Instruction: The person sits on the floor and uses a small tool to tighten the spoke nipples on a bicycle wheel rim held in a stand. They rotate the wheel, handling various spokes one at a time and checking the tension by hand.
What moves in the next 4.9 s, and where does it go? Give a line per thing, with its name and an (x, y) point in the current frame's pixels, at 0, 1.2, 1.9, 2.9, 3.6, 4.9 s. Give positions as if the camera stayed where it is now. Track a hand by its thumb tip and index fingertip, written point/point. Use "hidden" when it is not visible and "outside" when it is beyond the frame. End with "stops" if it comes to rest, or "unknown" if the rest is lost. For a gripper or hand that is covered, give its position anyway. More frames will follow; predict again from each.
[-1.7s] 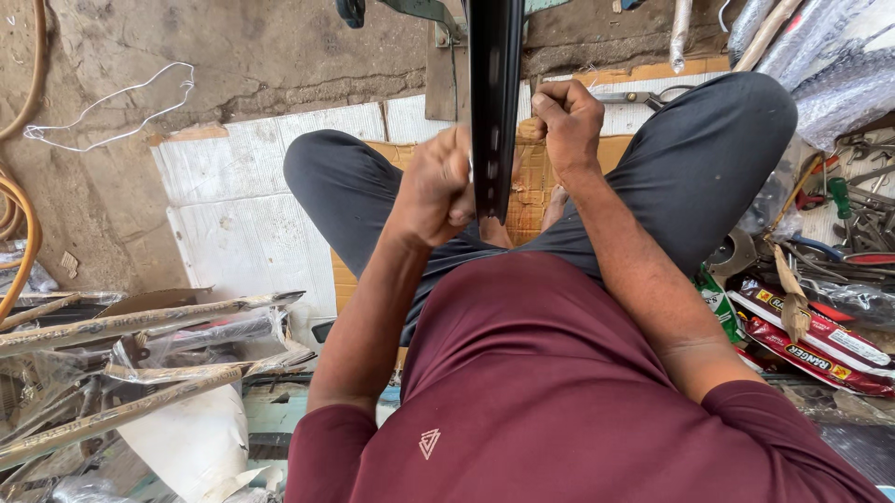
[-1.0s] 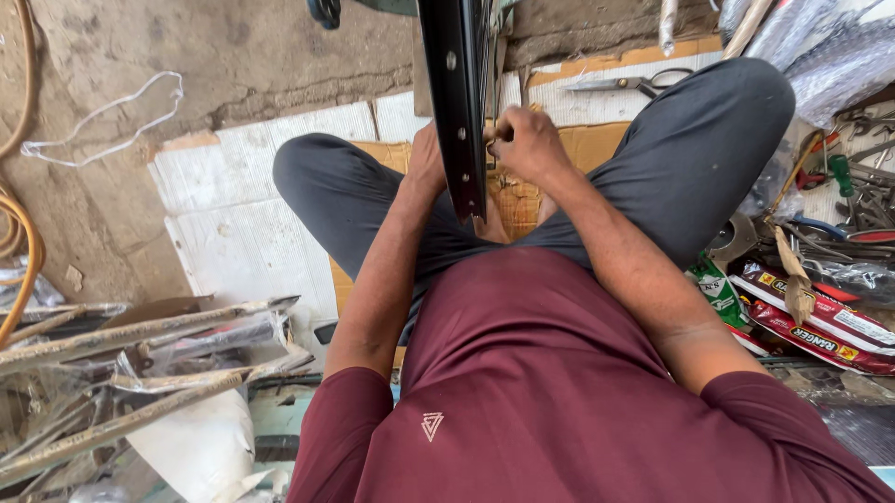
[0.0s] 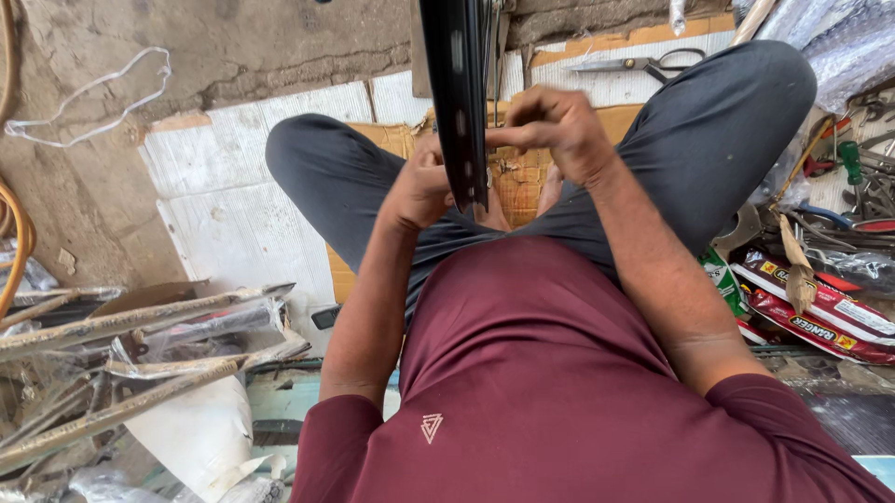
black spoked bicycle wheel: (457, 56) (457, 58) (458, 59) outside outside outside
small round metal spoke wrench: hidden (492, 140) (497, 129) hidden hidden outside
left hand: (475, 167)/(492, 151) (481, 131)/(483, 137) (466, 130)/(466, 129) (475, 149)/(474, 163) outside outside
right hand: (517, 133)/(514, 129) (494, 129)/(490, 119) (488, 130)/(483, 125) (485, 118)/(493, 115) outside outside

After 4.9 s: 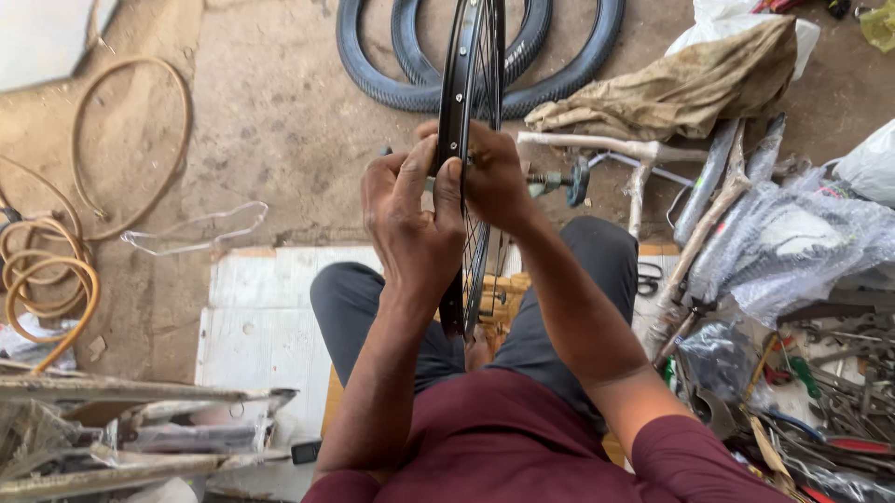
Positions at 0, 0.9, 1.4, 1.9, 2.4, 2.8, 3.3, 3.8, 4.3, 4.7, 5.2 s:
black spoked bicycle wheel: (467, 140) (463, 152) (461, 162) (459, 152) (458, 159) (457, 147) (453, 152) (463, 147) (458, 152) (461, 145) (460, 142)
small round metal spoke wrench: (471, 159) (480, 163) (484, 163) (488, 180) (480, 167) (488, 160) (479, 159) (486, 154) (493, 162) (484, 169) (481, 168)
left hand: (449, 166)/(429, 139) (456, 174)/(429, 131) (431, 164)/(440, 145) (441, 195)/(443, 170) (422, 179)/(414, 145) (426, 165)/(421, 133) (426, 161)/(428, 132) (429, 155)/(430, 129) (421, 158)/(423, 136) (456, 165)/(446, 155) (457, 149)/(451, 156)
right hand: (432, 153)/(426, 135) (454, 169)/(453, 141) (469, 164)/(466, 151) (485, 176)/(491, 164) (469, 160)/(443, 143) (445, 160)/(465, 138) (474, 166)/(461, 148) (481, 171)/(472, 151) (438, 163)/(474, 147) (466, 167)/(473, 158) (475, 171)/(471, 168)

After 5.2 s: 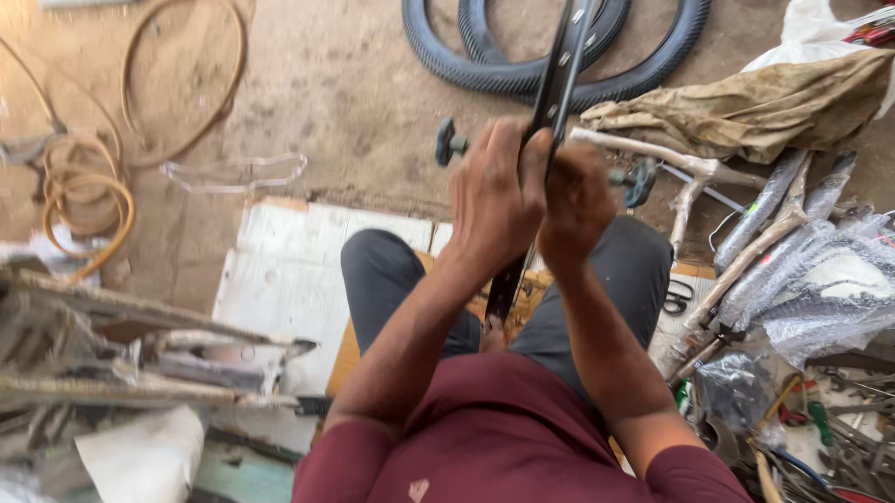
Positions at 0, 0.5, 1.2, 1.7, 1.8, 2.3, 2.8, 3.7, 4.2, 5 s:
black spoked bicycle wheel: (545, 133) (555, 124) (533, 167) (537, 165) (539, 163) (543, 136) (548, 128) (546, 116) (540, 135) (538, 135)
small round metal spoke wrench: (558, 162) (557, 170) (555, 180) (556, 174) (555, 175) (556, 162) (556, 159) (555, 139) (569, 116) (568, 108)
left hand: (543, 139)/(532, 145) (553, 138)/(543, 118) (492, 180)/(506, 167) (500, 147)/(513, 126) (515, 147)/(516, 124) (536, 147)/(529, 117) (538, 137)/(533, 110) (539, 120)/(537, 97) (528, 170)/(519, 141) (528, 183)/(525, 164)
right hand: (551, 164)/(548, 160) (580, 138)/(561, 138) (560, 179)/(543, 183) (556, 185)/(541, 168) (546, 184)/(545, 159) (558, 170)/(541, 155) (558, 163)/(541, 152) (559, 132)/(542, 121) (564, 126)/(563, 105) (570, 121)/(559, 96)

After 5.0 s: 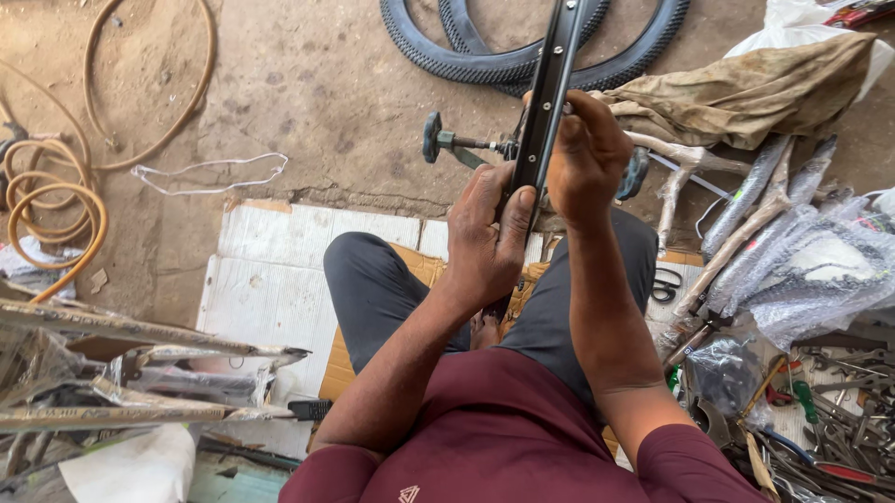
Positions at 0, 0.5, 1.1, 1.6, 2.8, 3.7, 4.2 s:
black spoked bicycle wheel: (537, 140) (538, 144) (534, 147) (535, 149) (533, 153) (555, 113) (529, 159)
small round metal spoke wrench: (566, 109) (561, 118) (563, 88) (559, 114) (561, 113) (591, 117) hidden
left hand: (529, 190)/(524, 169) (529, 171)/(529, 155) (528, 175)/(531, 162) (524, 175)/(529, 158) (526, 175)/(526, 137) (552, 153)/(528, 94) (517, 211)/(502, 159)
right hand: (569, 123)/(557, 97) (555, 115)/(553, 107) (563, 86)/(535, 82) (553, 120)/(554, 108) (554, 120)/(561, 80) (586, 115)/(565, 93) (571, 132)/(536, 135)

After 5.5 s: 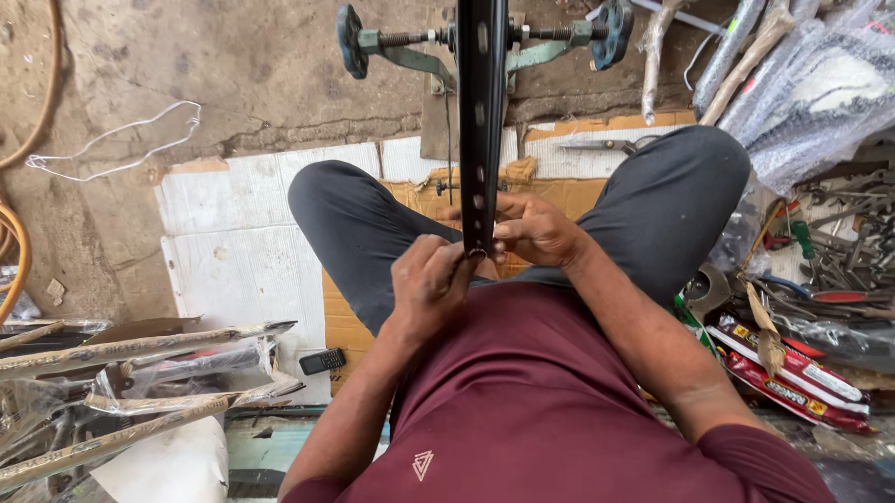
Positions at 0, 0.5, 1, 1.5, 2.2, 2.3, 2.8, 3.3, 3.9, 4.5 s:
black spoked bicycle wheel: (481, 77) (481, 78) (483, 84) (478, 81) (466, 106) (464, 107) (467, 84) (463, 33) (473, 36) (484, 44)
left hand: (478, 252)/(468, 247) (474, 253)/(464, 250) (472, 8)/(478, 6) outside/(432, 3) (469, 200)/(476, 199) (468, 199)/(473, 198) (483, 192)/(466, 198) (496, 168)/(473, 192) (465, 190)/(471, 200) (449, 186)/(472, 198)
right hand: (494, 230)/(467, 218) (471, 216)/(487, 210) (483, 198)/(493, 203) (481, 196)/(484, 193) (473, 208)/(490, 211) (471, 207)/(487, 207) (482, 212)/(486, 201) (469, 210)/(485, 205) (477, 242)/(482, 216) (471, 257)/(468, 231)

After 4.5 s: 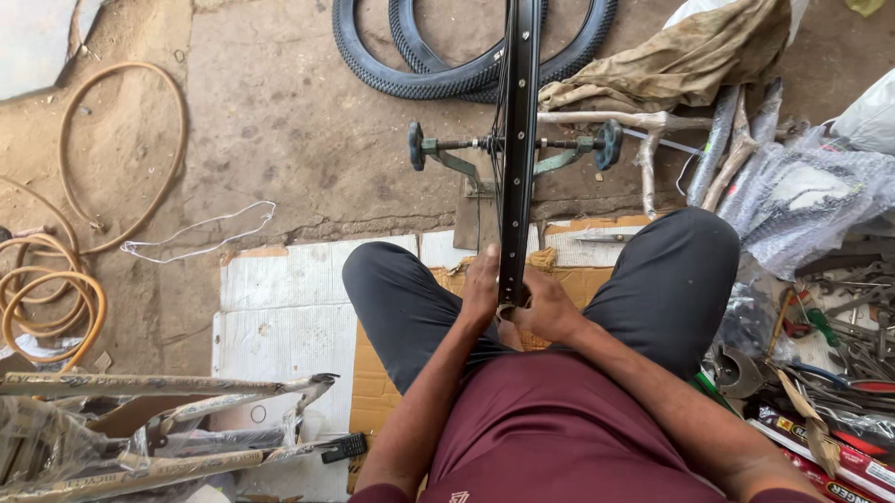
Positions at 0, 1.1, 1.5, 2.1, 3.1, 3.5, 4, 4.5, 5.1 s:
small round metal spoke wrench: hidden (537, 249) (547, 247) (543, 274) (549, 292) (547, 292) (546, 292) (550, 296) (531, 159)
left hand: (488, 247)/(507, 262) (484, 52)/(472, 40) (506, 128)/(495, 120) (488, 187)/(477, 180) (481, 163)/(487, 175) (476, 164)/(486, 178) (477, 165)/(484, 181) (481, 168)/(486, 179) (484, 163)/(491, 174)
right hand: (507, 309)/(504, 285) (543, 249)/(527, 232) (554, 246)/(550, 233) (543, 270)/(541, 260) (550, 290)/(548, 280) (549, 291)/(548, 281) (549, 291)/(547, 281) (550, 292)/(544, 286) (549, 177)/(541, 167)

